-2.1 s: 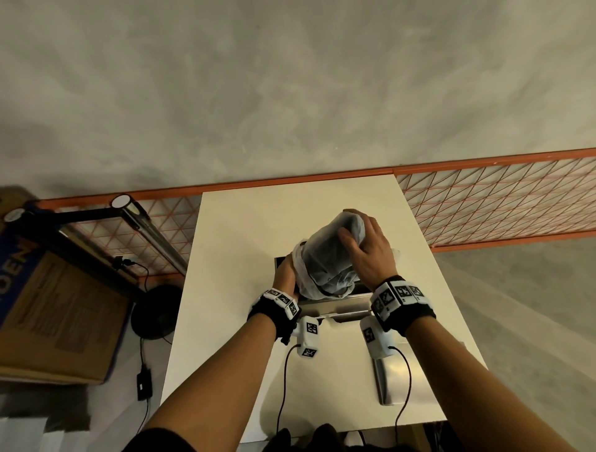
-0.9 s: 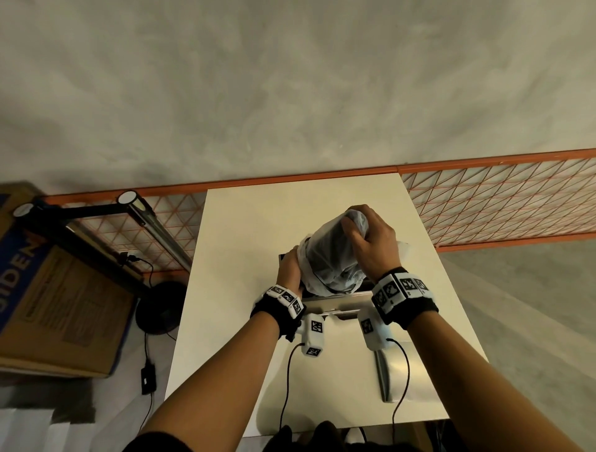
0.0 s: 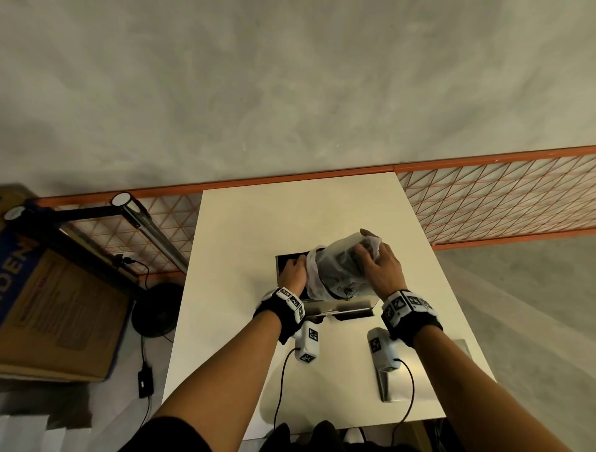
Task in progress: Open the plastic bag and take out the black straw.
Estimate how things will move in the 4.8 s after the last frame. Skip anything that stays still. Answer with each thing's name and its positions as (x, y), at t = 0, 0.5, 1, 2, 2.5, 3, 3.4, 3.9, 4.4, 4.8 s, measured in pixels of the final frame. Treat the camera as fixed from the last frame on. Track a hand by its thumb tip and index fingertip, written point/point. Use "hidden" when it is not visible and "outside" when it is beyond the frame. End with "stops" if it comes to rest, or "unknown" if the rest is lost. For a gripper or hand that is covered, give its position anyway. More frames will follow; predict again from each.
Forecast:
translucent white plastic bag: (338, 267) (322, 260) (333, 266) (332, 262) (335, 262) (333, 262) (334, 261) (335, 264) (332, 261) (350, 257)
bundle of black straws: (338, 270) (322, 265) (332, 270) (331, 270) (331, 272) (330, 272) (331, 271) (331, 272) (327, 271) (336, 271)
left hand: (302, 254)/(304, 263) (304, 255)/(316, 257) (302, 254)/(304, 263) (303, 255)/(307, 259) (303, 259)/(309, 265) (306, 258)/(308, 258) (303, 266)/(306, 266) (328, 292)/(314, 258) (328, 288)/(317, 268) (321, 279)/(316, 261)
right hand: (357, 246)/(361, 232) (329, 230)/(329, 218) (348, 241)/(352, 242) (348, 228)/(344, 222) (346, 229)/(354, 211) (346, 237)/(341, 225) (351, 233)/(345, 212) (343, 246)/(347, 240) (340, 244)/(341, 235) (380, 228)/(381, 218)

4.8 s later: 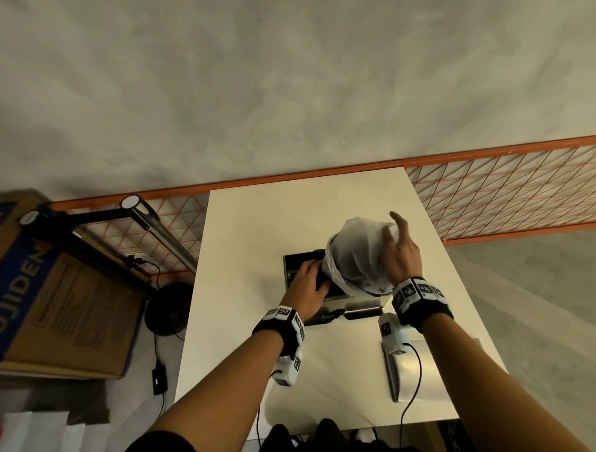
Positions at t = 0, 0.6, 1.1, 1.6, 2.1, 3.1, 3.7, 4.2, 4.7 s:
translucent white plastic bag: (359, 256) (348, 264) (348, 256) (349, 246) (353, 243) (361, 240) (341, 242) (390, 226) (354, 248)
left hand: (330, 279)/(324, 260) (339, 289)/(324, 253) (339, 287)/(318, 251) (335, 288)/(318, 257) (324, 273)/(324, 253) (343, 293)/(315, 251) (333, 284)/(323, 259) (339, 286)/(318, 253) (344, 295)/(318, 253)
right hand: (389, 226)/(390, 216) (353, 295)/(361, 247) (363, 256)/(370, 243) (365, 229)/(364, 221) (373, 229)/(370, 219) (380, 219)/(373, 223) (355, 222)/(348, 238) (418, 209)/(412, 223) (363, 228)/(364, 234)

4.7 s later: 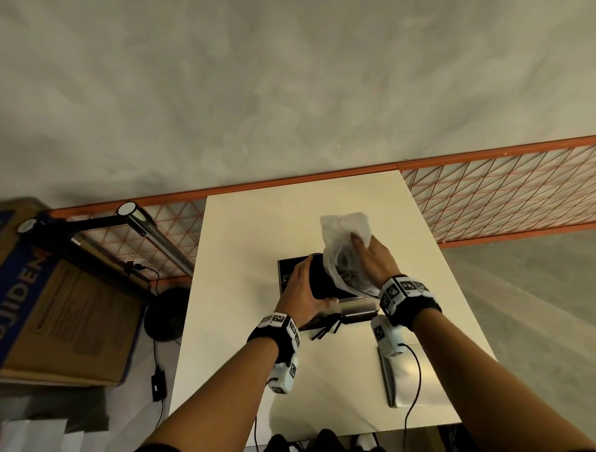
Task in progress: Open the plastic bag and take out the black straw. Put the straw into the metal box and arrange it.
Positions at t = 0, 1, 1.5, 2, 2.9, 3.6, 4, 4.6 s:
translucent white plastic bag: (346, 252) (335, 223) (277, 295) (236, 376) (248, 357) (263, 355) (236, 345) (236, 345)
bundle of black straws: (332, 276) (332, 277) (355, 265) (355, 265) (355, 265) (355, 265) (342, 266) (347, 275)
left hand: (338, 299)/(312, 257) (322, 274)/(311, 256) (242, 296)/(243, 279) (203, 355)/(204, 337) (205, 383)/(219, 363) (249, 331)/(261, 322) (324, 307)/(329, 296) (323, 315)/(331, 311)
right hand: (355, 232)/(357, 238) (362, 196)/(354, 209) (281, 255)/(281, 275) (203, 350)/(202, 353) (250, 376)/(250, 355) (281, 312)/(277, 305) (351, 243)/(354, 231) (364, 265)/(367, 251)

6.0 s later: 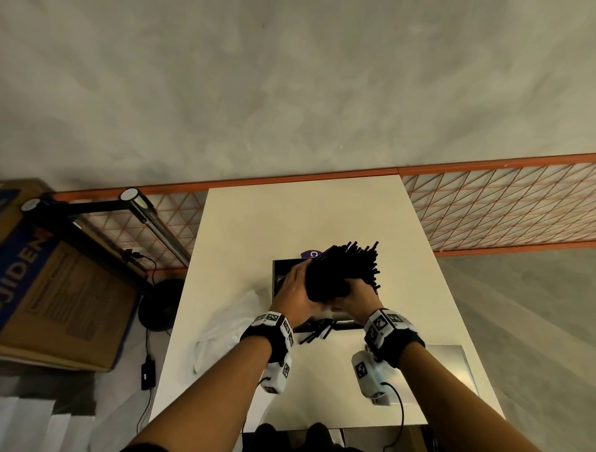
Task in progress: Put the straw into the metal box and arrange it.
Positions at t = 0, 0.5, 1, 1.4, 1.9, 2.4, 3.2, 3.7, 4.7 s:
left hand: (333, 305)/(309, 260) (333, 305)/(311, 258) (323, 296)/(306, 259) (315, 288)/(307, 260) (318, 290)/(311, 260) (318, 291)/(311, 261) (323, 298)/(313, 263) (331, 299)/(301, 255) (320, 289)/(308, 259)
right hand: (330, 303)/(330, 293) (342, 277)/(343, 282) (322, 273)/(319, 277) (370, 286)/(376, 290) (355, 301)/(370, 293) (345, 308)/(348, 290) (351, 291)/(349, 286) (340, 289)/(333, 283) (371, 256)/(381, 247)

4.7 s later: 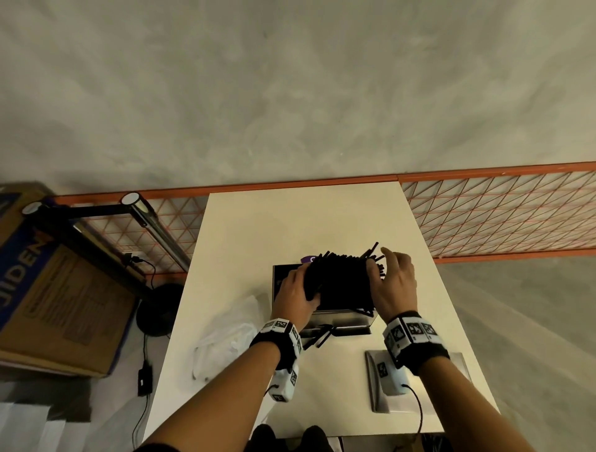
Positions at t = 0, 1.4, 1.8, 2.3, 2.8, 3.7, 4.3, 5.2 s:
left hand: (320, 295)/(308, 264) (335, 308)/(305, 258) (332, 310)/(302, 258) (335, 293)/(307, 258) (336, 288)/(307, 260) (327, 299)/(310, 261) (325, 298)/(309, 260) (321, 299)/(309, 260)
right hand: (370, 262)/(381, 253) (347, 299)/(350, 283) (343, 289)/(344, 280) (360, 286)/(367, 265) (333, 320)/(318, 310) (339, 336)/(345, 313) (350, 331)/(354, 309) (348, 314)/(351, 308)

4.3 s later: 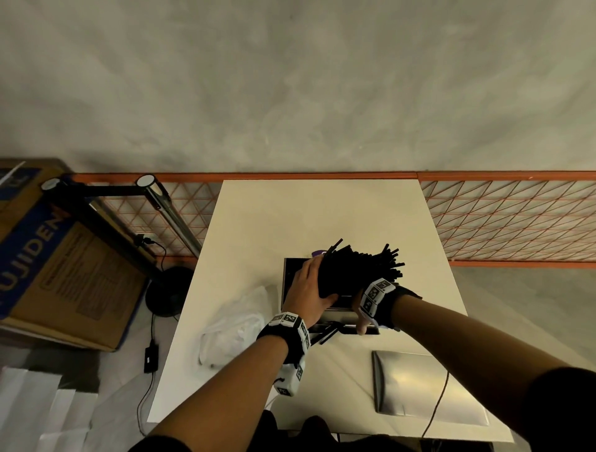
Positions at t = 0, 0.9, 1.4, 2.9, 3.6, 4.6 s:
left hand: (336, 295)/(322, 255) (332, 295)/(322, 255) (334, 295)/(323, 255) (345, 299)/(335, 262) (350, 312)/(327, 259) (339, 310)/(334, 257)
right hand: (360, 330)/(365, 308) (359, 313)/(362, 307) (356, 298)/(359, 293) (374, 268)/(375, 268) (365, 269)/(370, 261) (337, 334)/(337, 338)

